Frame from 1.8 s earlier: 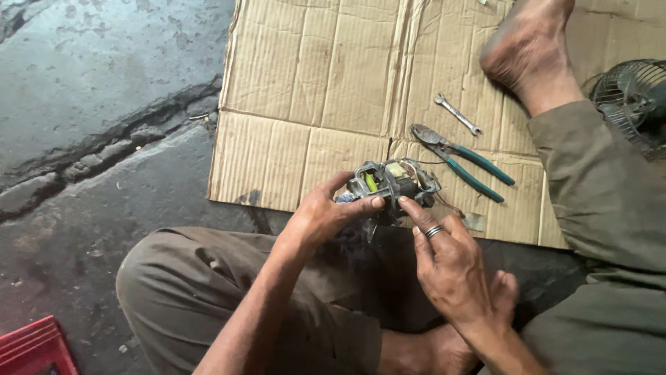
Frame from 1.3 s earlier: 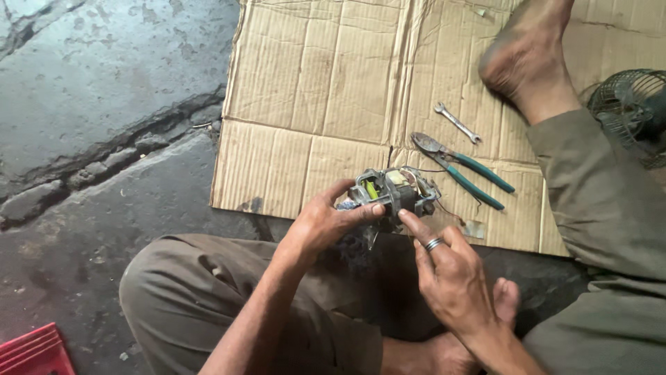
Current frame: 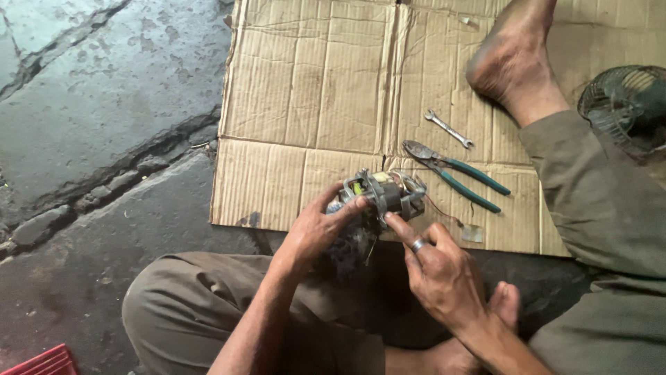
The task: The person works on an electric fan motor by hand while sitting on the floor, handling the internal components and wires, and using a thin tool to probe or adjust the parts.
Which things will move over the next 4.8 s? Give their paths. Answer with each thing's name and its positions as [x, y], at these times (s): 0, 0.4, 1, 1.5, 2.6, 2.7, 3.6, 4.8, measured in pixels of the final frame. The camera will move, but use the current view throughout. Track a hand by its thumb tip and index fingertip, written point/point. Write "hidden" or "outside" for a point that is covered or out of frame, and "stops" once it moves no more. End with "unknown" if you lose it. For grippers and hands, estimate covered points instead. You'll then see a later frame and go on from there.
thin metal blade tool: [384, 217] [386, 219] [390, 224] [393, 208] [407, 208] [405, 207] [408, 211] [414, 213]
left hand: [361, 204]/[346, 189] [360, 200]/[345, 185] [359, 199]/[348, 185] [362, 198]/[349, 182] [370, 209]/[349, 184] [369, 210]/[350, 186] [370, 213]/[350, 189] [377, 218]/[349, 187]
right hand: [409, 252]/[389, 215] [406, 250]/[392, 215] [410, 251]/[395, 222] [411, 234]/[401, 211] [424, 233]/[415, 211] [420, 229]/[413, 208] [424, 235]/[414, 212] [437, 244]/[416, 213]

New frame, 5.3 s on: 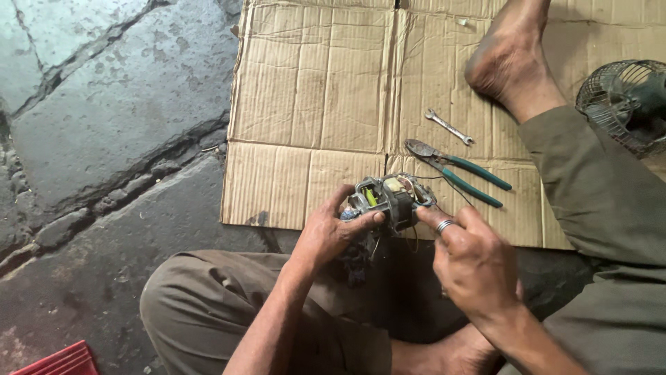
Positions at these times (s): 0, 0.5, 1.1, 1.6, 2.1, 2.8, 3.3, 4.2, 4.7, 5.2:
small metal fan motor with wires: [391, 201] [397, 212] [394, 221] stops
thin metal blade tool: [417, 209] [468, 231] [438, 255] [432, 255] [426, 258] [430, 257] [429, 263] [430, 258] [430, 263] [422, 261]
dark blue rag: [356, 257] [369, 273] [338, 273] [336, 270] [337, 271] [338, 271] [343, 271] stops
left hand: [380, 218]/[353, 187] [401, 240]/[388, 187] [381, 247]/[400, 197] [380, 249]/[396, 195] [380, 246]/[393, 196] [383, 244]/[398, 194] [384, 247]/[398, 194] stops
right hand: [439, 238]/[421, 210] [475, 246]/[474, 223] [450, 265]/[444, 243] [434, 268]/[427, 236] [433, 276]/[428, 239] [436, 276]/[428, 245] [434, 279]/[426, 248] [435, 277]/[427, 247] [435, 276]/[427, 248] [431, 278]/[422, 246]

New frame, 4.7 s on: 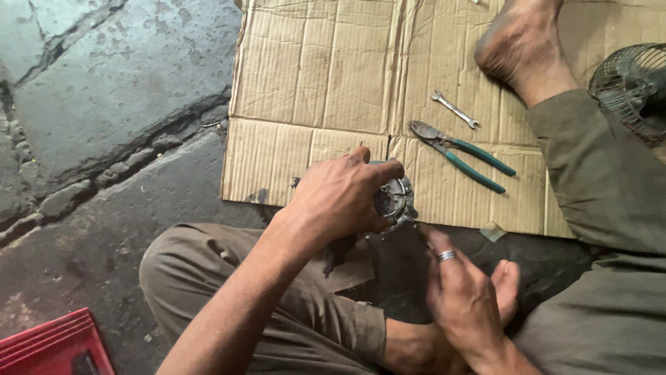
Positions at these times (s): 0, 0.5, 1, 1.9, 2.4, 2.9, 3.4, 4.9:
thin metal blade tool: [428, 245] [420, 243] [416, 241] [412, 237] [419, 236] [417, 239] [419, 237] [420, 227]
dark blue rag: [338, 251] [340, 250] [338, 253] [338, 252] [335, 252] [324, 237] stops
left hand: [380, 229]/[397, 171] [380, 230]/[397, 171] [379, 230]/[397, 175] [379, 227]/[398, 174] [376, 229]/[398, 176] [355, 236]/[411, 188] [351, 231]/[413, 193] [354, 232]/[416, 193]

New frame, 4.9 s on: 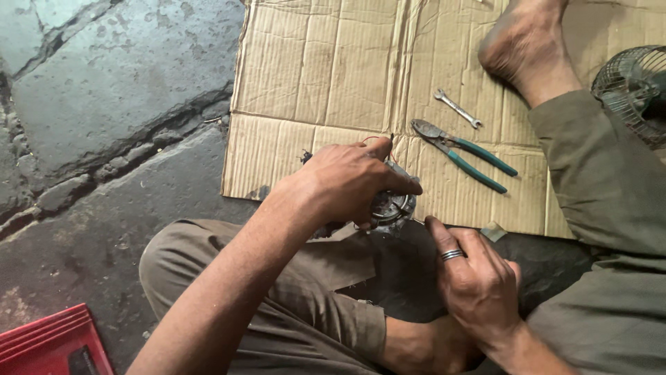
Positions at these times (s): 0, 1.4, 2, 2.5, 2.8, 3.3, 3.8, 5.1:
thin metal blade tool: [425, 225] [428, 226] [431, 225] [424, 229] [421, 237] stops
dark blue rag: [328, 229] [330, 229] [331, 229] [333, 228] [334, 228] [335, 229] [334, 230] [343, 239]
left hand: [358, 229]/[421, 191] [360, 223]/[423, 192] [362, 222]/[425, 192] [361, 227]/[424, 190] [359, 224]/[424, 193] [359, 224]/[425, 191] [360, 225]/[425, 192] [383, 234]/[420, 173]
right hand: [447, 252]/[432, 219] [449, 244]/[435, 220] [459, 250]/[440, 220] [455, 257]/[432, 223] [448, 265]/[435, 233] [449, 270]/[433, 234] [452, 266]/[434, 231] [440, 267]/[434, 234]

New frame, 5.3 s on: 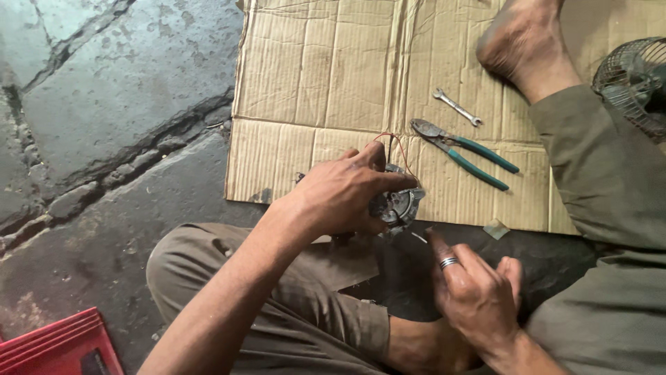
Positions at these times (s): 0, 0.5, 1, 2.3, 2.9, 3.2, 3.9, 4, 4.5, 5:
small metal fan motor with wires: [395, 203] [394, 201] [395, 201] [387, 206] [386, 198] [372, 186] [368, 195] [370, 196] [378, 197] [391, 208]
thin metal blade tool: [424, 240] [427, 234] [424, 237] [427, 227] [449, 221] [455, 195] [496, 184] stops
dark blue rag: [342, 239] [341, 235] [341, 234] [330, 234] [337, 237] [342, 247] [373, 255] [382, 286] [417, 191] [427, 214]
left hand: [374, 233]/[416, 180] [371, 230]/[418, 177] [369, 234]/[415, 182] [357, 244]/[412, 194] [375, 225]/[411, 172] [371, 215]/[363, 153] [368, 217]/[385, 181] [370, 210]/[346, 173] [388, 189]/[378, 177] [407, 211]/[398, 191]
right hand: [438, 263]/[431, 235] [438, 258]/[433, 228] [439, 258]/[433, 228] [437, 252]/[429, 220] [452, 231]/[445, 214] [451, 205]/[446, 196] [368, 258]/[366, 230] [389, 265]/[382, 259] [417, 194]/[417, 181] [414, 202]/[416, 185]

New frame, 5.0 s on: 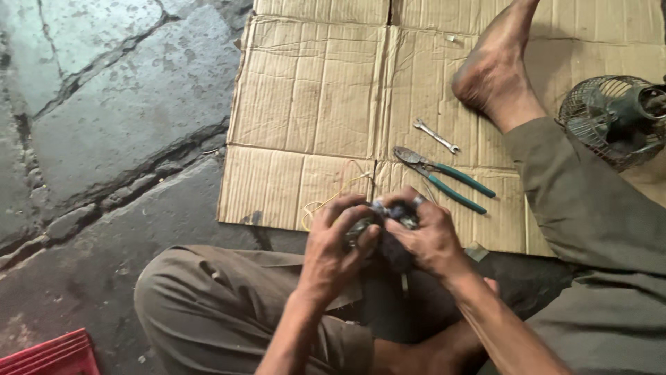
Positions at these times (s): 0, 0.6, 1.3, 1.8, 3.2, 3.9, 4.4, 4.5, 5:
small metal fan motor with wires: [362, 227] [348, 230] [355, 227] [347, 219] [366, 221] [365, 219] [369, 220] [368, 221] [359, 219]
dark blue rag: [398, 232] [425, 247] [396, 302] [389, 280] [425, 238] [396, 267] [398, 250] [399, 261] [405, 282]
left hand: [377, 229]/[368, 211] [357, 224]/[348, 203] [368, 219]/[354, 196] [353, 203]/[341, 189] [394, 255]/[363, 167] [378, 204]/[360, 176] [375, 204]/[369, 191] [380, 208]/[372, 196] [369, 200]/[359, 191]
right hand: [385, 222]/[386, 206] [424, 237]/[422, 218] [397, 270]/[397, 240] [391, 252]/[390, 229] [436, 225]/[429, 206] [391, 270]/[395, 254] [389, 254]/[386, 225] [393, 268]/[392, 248] [409, 292]/[415, 273]

